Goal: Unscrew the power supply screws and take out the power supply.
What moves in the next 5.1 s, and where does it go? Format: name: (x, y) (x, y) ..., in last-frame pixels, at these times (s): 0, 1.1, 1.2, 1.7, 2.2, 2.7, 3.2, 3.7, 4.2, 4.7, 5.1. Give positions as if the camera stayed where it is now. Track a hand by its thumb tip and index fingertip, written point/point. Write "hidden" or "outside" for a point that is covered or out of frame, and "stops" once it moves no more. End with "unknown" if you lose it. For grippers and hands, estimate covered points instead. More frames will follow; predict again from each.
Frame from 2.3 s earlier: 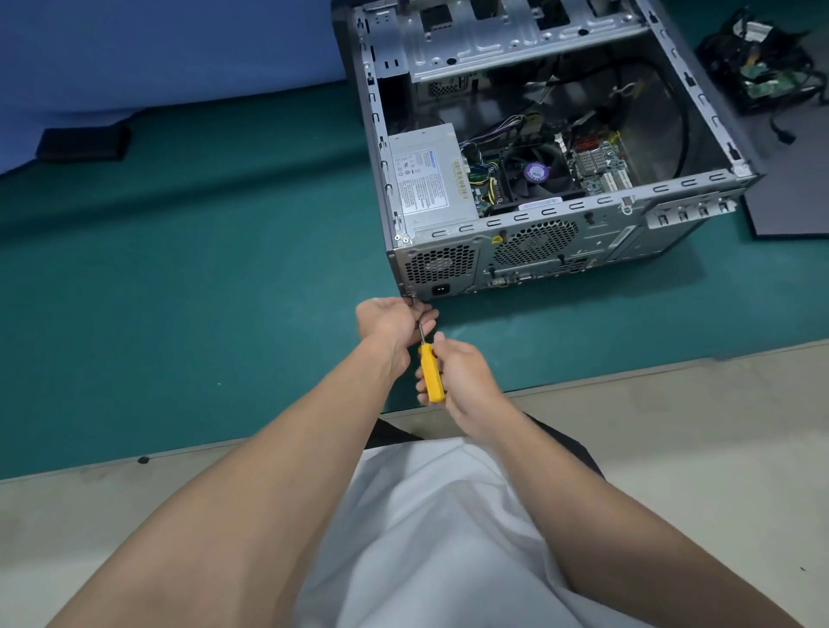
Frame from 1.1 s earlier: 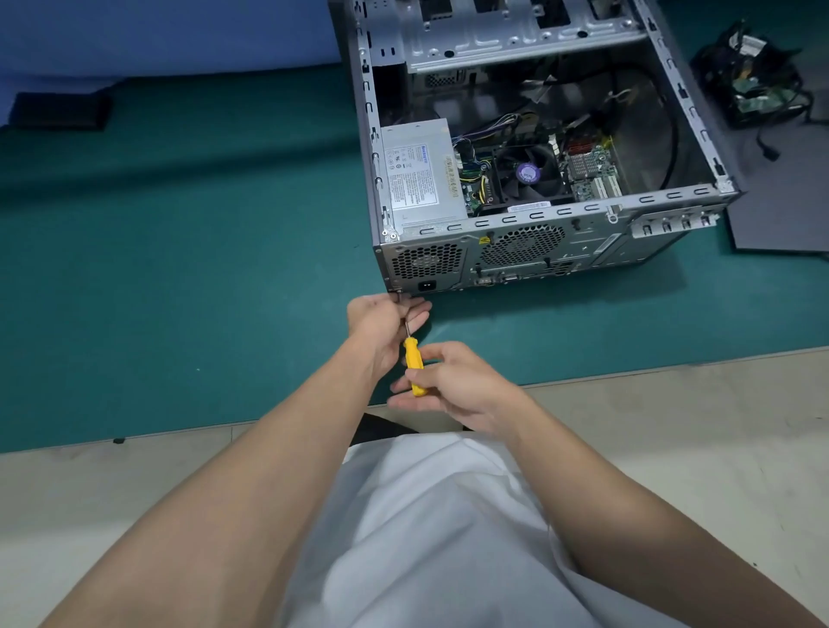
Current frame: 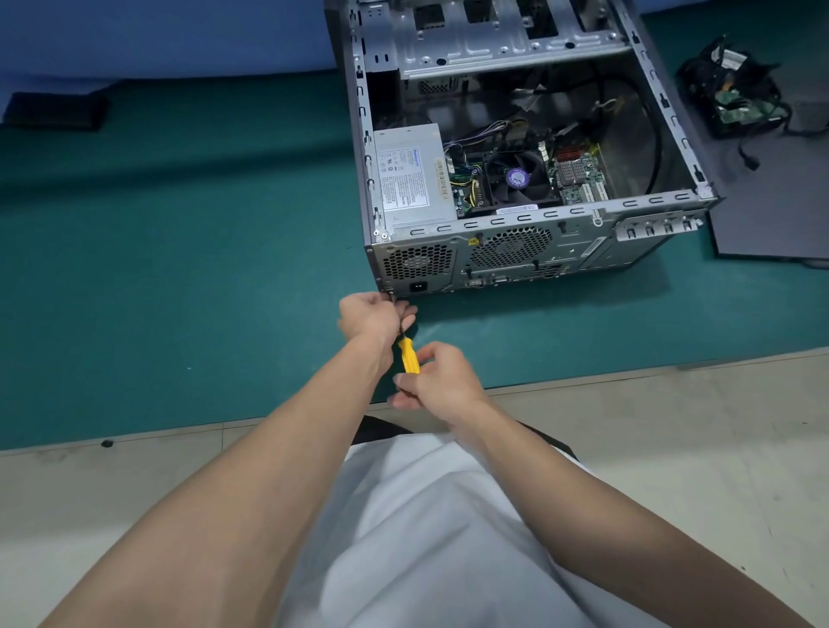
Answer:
yellow-handled screwdriver: (407, 347) (406, 348) (408, 345) (400, 347) (408, 344) (412, 347) (427, 345) (539, 294) (666, 189) (747, 87) (667, 83)
small silver screw: (391, 295) (391, 295) (391, 295) (391, 295) (391, 295) (390, 298) (391, 297) (462, 280) hidden hidden hidden
left hand: (397, 313)/(397, 303) (396, 311)/(401, 300) (399, 314)/(405, 301) (399, 314)/(405, 301) (397, 310)/(404, 301) (398, 306)/(402, 301) (391, 302)/(394, 301) (457, 282)/(468, 287) (569, 198)/(575, 185) (580, 131)/(549, 168) (539, 148)/(520, 170)
right hand: (399, 374)/(405, 365) (400, 371)/(392, 371) (399, 373)/(392, 370) (401, 373)/(394, 374) (399, 373)/(397, 369) (409, 356)/(412, 354) (429, 358)/(431, 351) (494, 284)/(498, 301) (598, 187)/(603, 200) (715, 98)/(715, 114) (657, 94)/(655, 103)

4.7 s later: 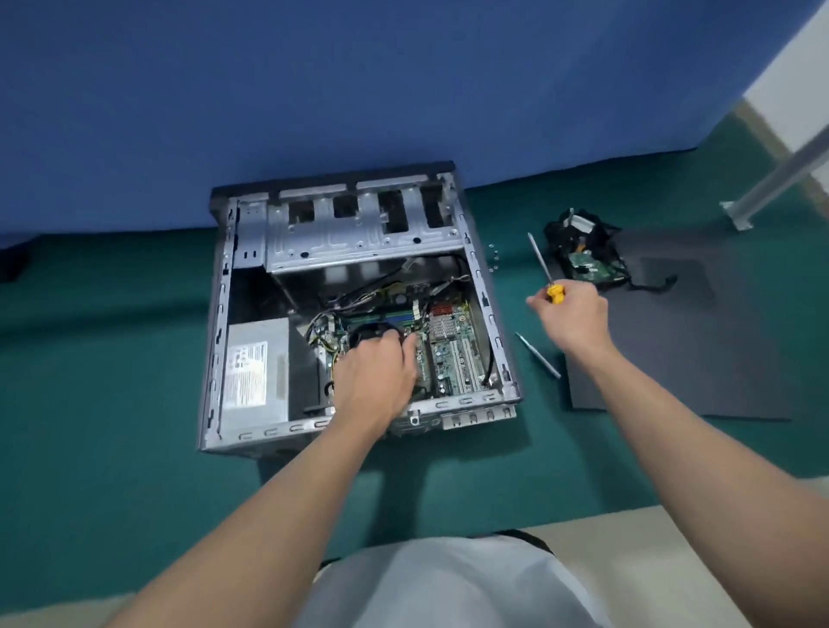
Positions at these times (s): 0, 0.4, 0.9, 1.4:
yellow-handled screwdriver: (553, 289) (522, 252) (493, 253) (514, 310)
left hand: (410, 329)/(396, 350) (382, 336)/(373, 348) (380, 346)/(374, 348) (386, 347)/(381, 356)
right hand: (531, 294)/(532, 308) (514, 261)/(515, 266) (498, 265)/(502, 261) (517, 310)/(520, 313)

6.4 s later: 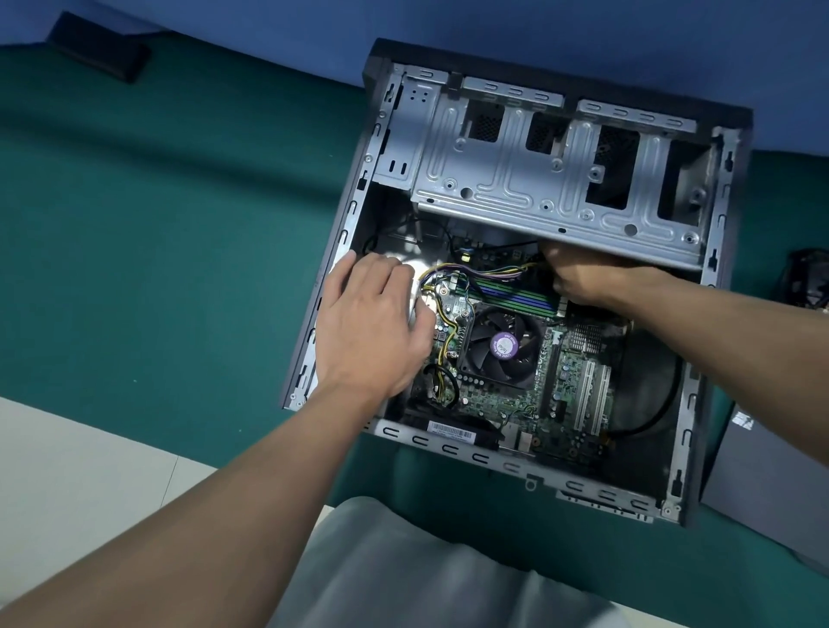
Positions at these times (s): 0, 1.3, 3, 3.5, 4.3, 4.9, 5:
right hand: (546, 268)/(545, 260) (559, 279)/(554, 262) (552, 275)/(547, 260) unknown

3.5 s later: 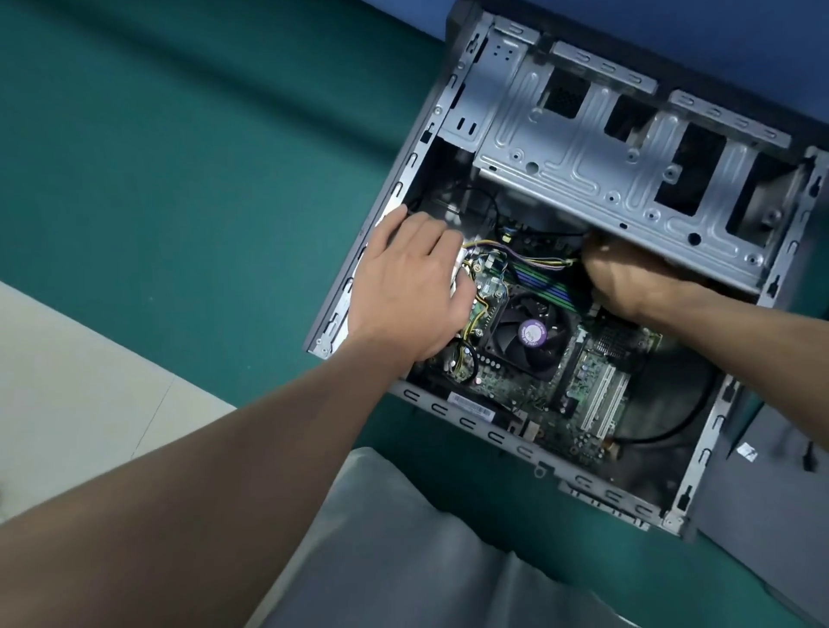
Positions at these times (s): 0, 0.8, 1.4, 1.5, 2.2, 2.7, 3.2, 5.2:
left hand: (460, 260)/(447, 242) (462, 262)/(447, 242) (465, 263)/(450, 244) (466, 265)/(452, 244) (472, 352)/(468, 344) (479, 368)/(445, 365) (464, 365)/(443, 366) (459, 360)/(432, 367)

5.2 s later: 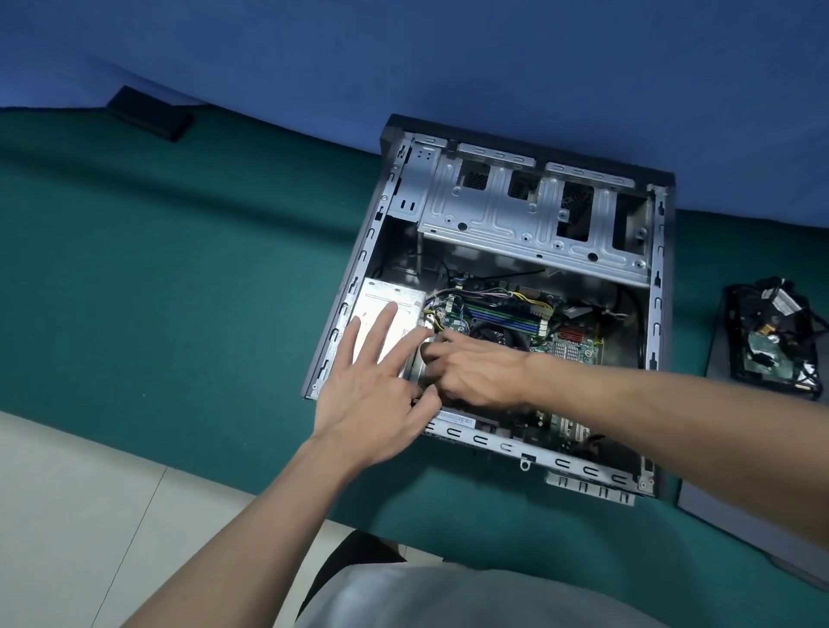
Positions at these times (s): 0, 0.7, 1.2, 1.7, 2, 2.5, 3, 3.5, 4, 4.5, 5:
gray power supply with cables: (382, 330) (382, 330) (382, 330) (396, 325) (401, 325) (401, 329) (401, 321) (404, 305) (396, 306) (396, 302) (409, 313)
left hand: (435, 382)/(415, 401) (439, 381)/(430, 388) (380, 428)/(369, 340) (340, 399)/(361, 340) (330, 398)/(354, 346) (315, 379)/(349, 355) (330, 395)/(349, 355) (340, 407)/(357, 335) (357, 305)/(336, 268) (353, 306)/(343, 278) (382, 313)/(338, 274)

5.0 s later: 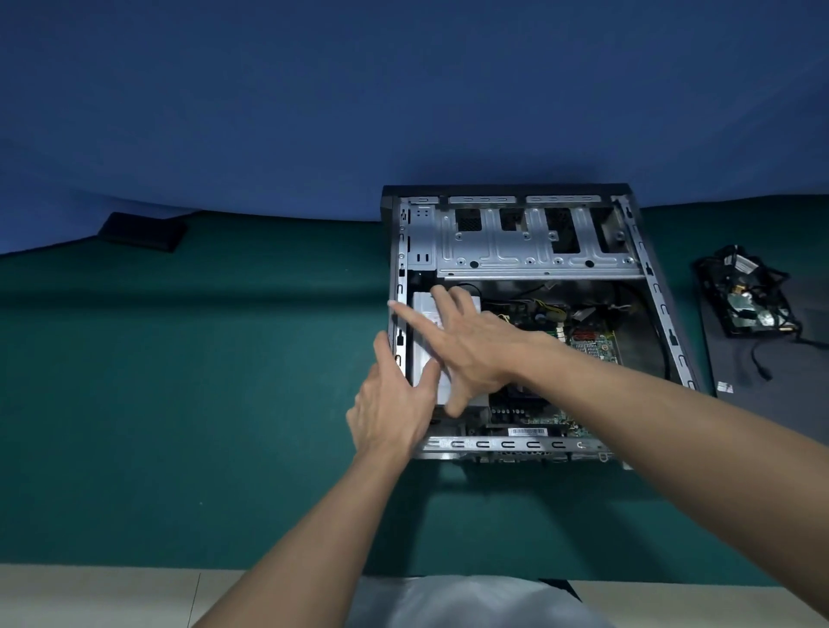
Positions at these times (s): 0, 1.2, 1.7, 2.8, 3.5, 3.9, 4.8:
gray power supply with cables: (444, 351) (510, 342) (634, 315) outside outside outside outside
left hand: (434, 354)/(382, 331) (413, 343)/(382, 321) (529, 188)/(569, 229) outside outside outside outside
right hand: (449, 410)/(391, 294) (519, 308)/(582, 285) (751, 299)/(683, 297) outside outside outside outside

